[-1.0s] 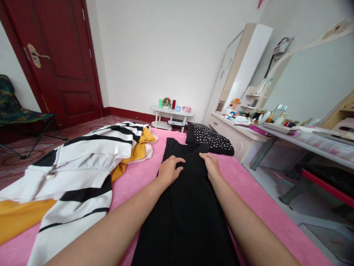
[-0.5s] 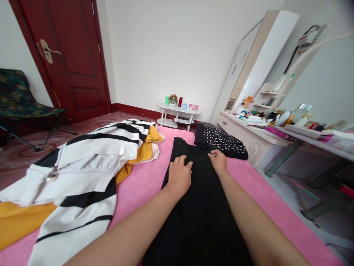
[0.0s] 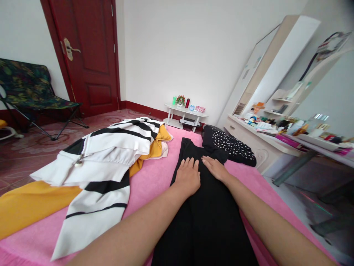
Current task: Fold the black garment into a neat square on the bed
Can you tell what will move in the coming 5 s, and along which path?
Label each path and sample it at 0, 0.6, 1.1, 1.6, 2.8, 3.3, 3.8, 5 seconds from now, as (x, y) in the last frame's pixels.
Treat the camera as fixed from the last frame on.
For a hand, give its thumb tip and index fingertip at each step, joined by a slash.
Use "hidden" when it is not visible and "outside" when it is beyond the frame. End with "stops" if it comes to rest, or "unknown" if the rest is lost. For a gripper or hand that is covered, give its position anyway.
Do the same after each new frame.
black garment with orange lining: (204, 207) (204, 195) (201, 215) (201, 215) (201, 215) (220, 192) (198, 182) (201, 188)
left hand: (199, 171)/(198, 160) (198, 170)/(194, 159) (198, 170)/(193, 158) (199, 171)/(195, 161) outside (212, 188)/(204, 185) (187, 152)/(182, 153) (196, 147)/(196, 145)
right hand: (203, 159)/(199, 158) (184, 139)/(187, 140) (175, 142)/(182, 139) (188, 146)/(184, 149) outside (291, 201)/(267, 182) (226, 165)/(224, 171) (227, 158)/(231, 160)

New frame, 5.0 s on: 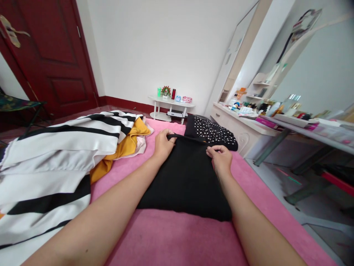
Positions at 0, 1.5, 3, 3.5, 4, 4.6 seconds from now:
black garment with orange lining: (187, 180) (189, 177) (184, 175) (186, 166) (192, 196) (188, 209)
left hand: (175, 138)/(175, 137) (191, 163)/(190, 158) (169, 144)/(163, 137) (166, 134)/(162, 128) (126, 207)/(151, 203) (192, 168)/(193, 150)
right hand: (208, 147)/(212, 148) (205, 167)/(202, 164) unknown

